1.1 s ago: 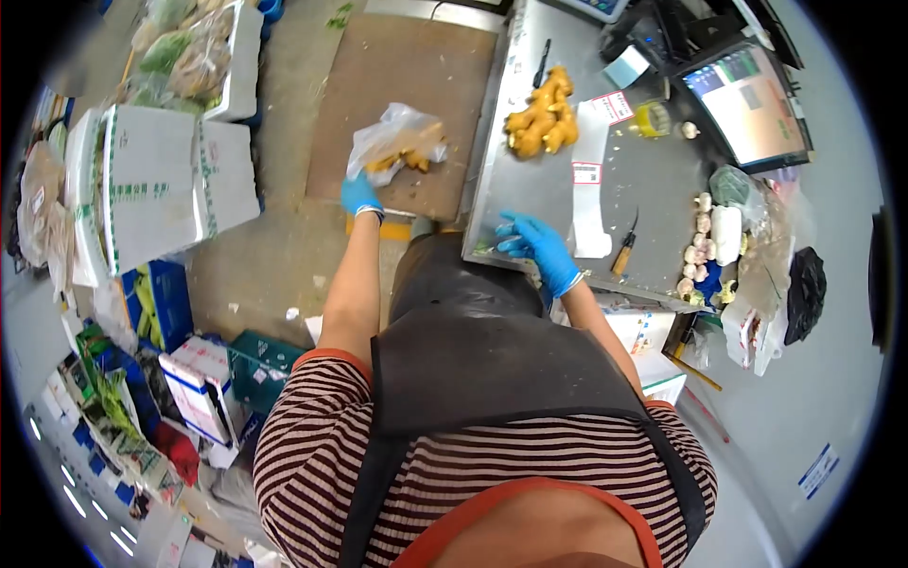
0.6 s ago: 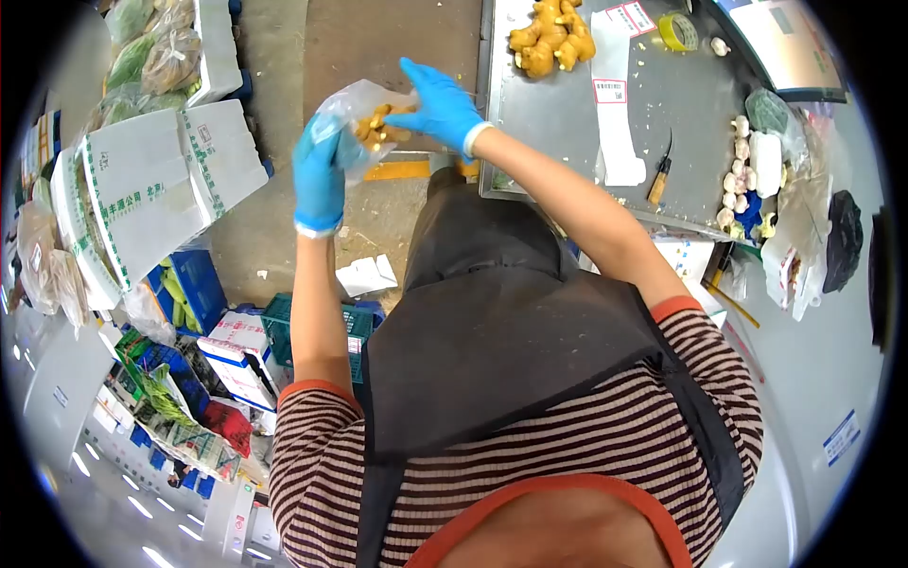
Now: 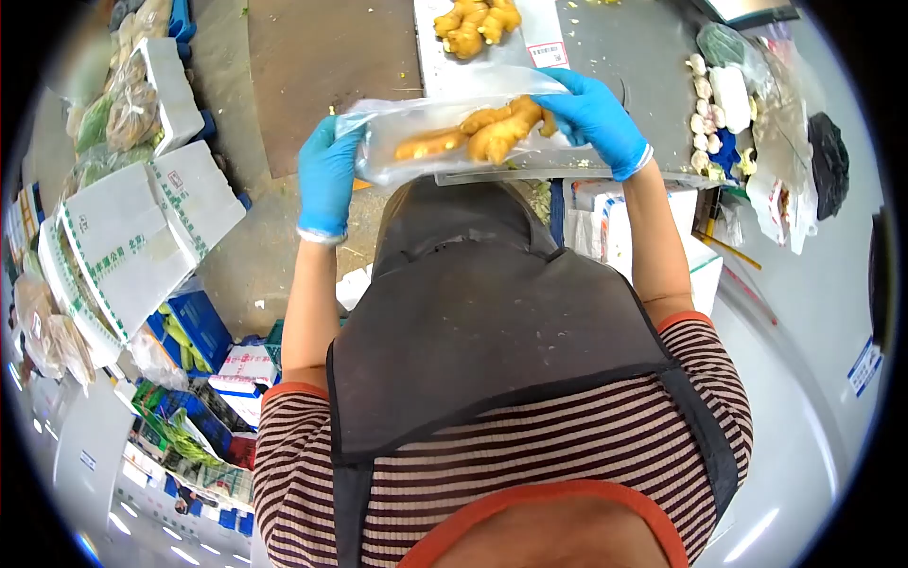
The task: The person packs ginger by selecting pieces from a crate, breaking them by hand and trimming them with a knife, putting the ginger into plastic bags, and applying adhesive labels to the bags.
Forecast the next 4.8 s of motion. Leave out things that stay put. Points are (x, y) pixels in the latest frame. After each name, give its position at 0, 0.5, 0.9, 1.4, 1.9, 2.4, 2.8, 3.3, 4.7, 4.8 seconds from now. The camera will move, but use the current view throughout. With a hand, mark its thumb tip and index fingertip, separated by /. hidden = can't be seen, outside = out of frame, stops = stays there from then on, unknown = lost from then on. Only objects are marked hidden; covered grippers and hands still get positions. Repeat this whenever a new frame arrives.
clear plastic bag of ginger: (457, 133) (486, 135) (470, 119) (477, 135) (484, 110) (513, 101) (513, 101) (513, 101) (548, 95) (547, 116)
red and white adhesive label: outside outside outside outside outside outside (553, 7) (586, 24) (569, 102) (567, 114)
white label backing strip: (548, 60) (548, 60) (548, 60) (548, 60) (548, 60) (571, 80) (562, 76) (579, 70) (595, 27) (595, 27)
left hand: (358, 129)/(365, 132) (483, 173)/(488, 134) (538, 151)/(534, 97) (493, 133)/(500, 126) (559, 115)/(560, 80) (580, 38)/(571, 36) outside (611, 22)/(607, 20) (582, 91)/(581, 88) (579, 100)/(579, 97)
right hand: (541, 96)/(532, 85) (599, 171)/(591, 93) (527, 162)/(540, 89) (541, 101)/(532, 107) (565, 107)/(557, 96) (585, 43)/(579, 40) (584, 12)/(580, 5) (625, 22)/(624, 16) (572, 108)/(580, 81) (572, 121)/(575, 93)

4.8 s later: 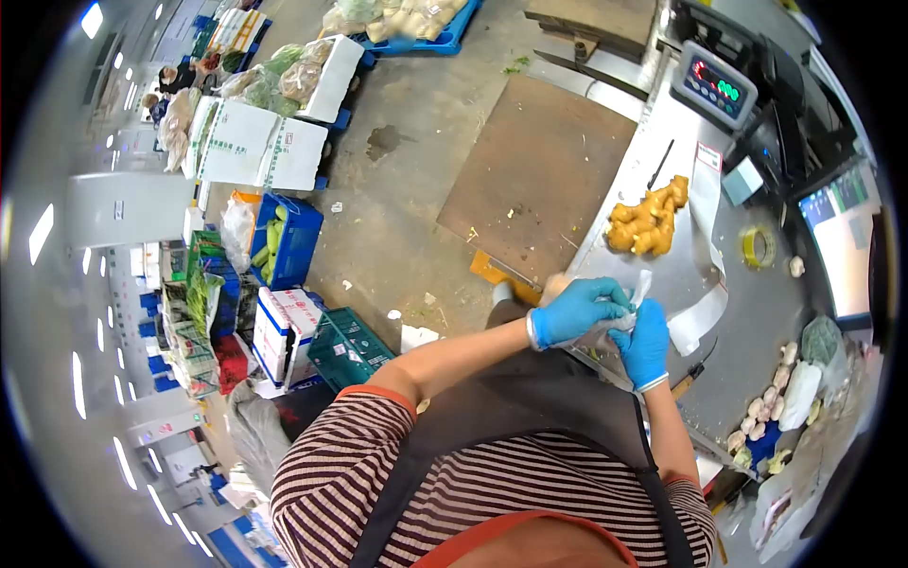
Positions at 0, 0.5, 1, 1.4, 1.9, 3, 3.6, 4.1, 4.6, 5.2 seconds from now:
clear plastic bag of ginger: (593, 312) (389, 288) (371, 244) (413, 141) outside hidden hidden hidden hidden hidden
red and white adhesive label: (621, 324) (396, 292) (372, 224) hidden hidden hidden hidden hidden hidden hidden
white label backing strip: (708, 258) (708, 258) (708, 258) (708, 258) (708, 258) (708, 258) (708, 258) (708, 258) (708, 258) (670, 247)
empty clear plastic bag: hidden hidden hidden hidden hidden hidden (601, 351) (605, 374) (623, 377) (667, 349)
left hand: (615, 312)/(620, 309) (339, 276)/(347, 271) (293, 259)/(297, 250) (304, 221)/(311, 219) (292, 167)/(299, 168) (382, 249)/(391, 247) (491, 373)/(498, 361) (535, 378)/(545, 366) (580, 363)/(590, 353) (710, 215)/(716, 202)
right hand: (607, 331)/(631, 305) (387, 308)/(390, 274) (357, 234)/(367, 232) (402, 124)/(408, 131) outside (514, 344)/(516, 343) (613, 346)/(616, 347) (613, 370)/(617, 368) (656, 377)/(656, 382) (684, 343)/(693, 331)

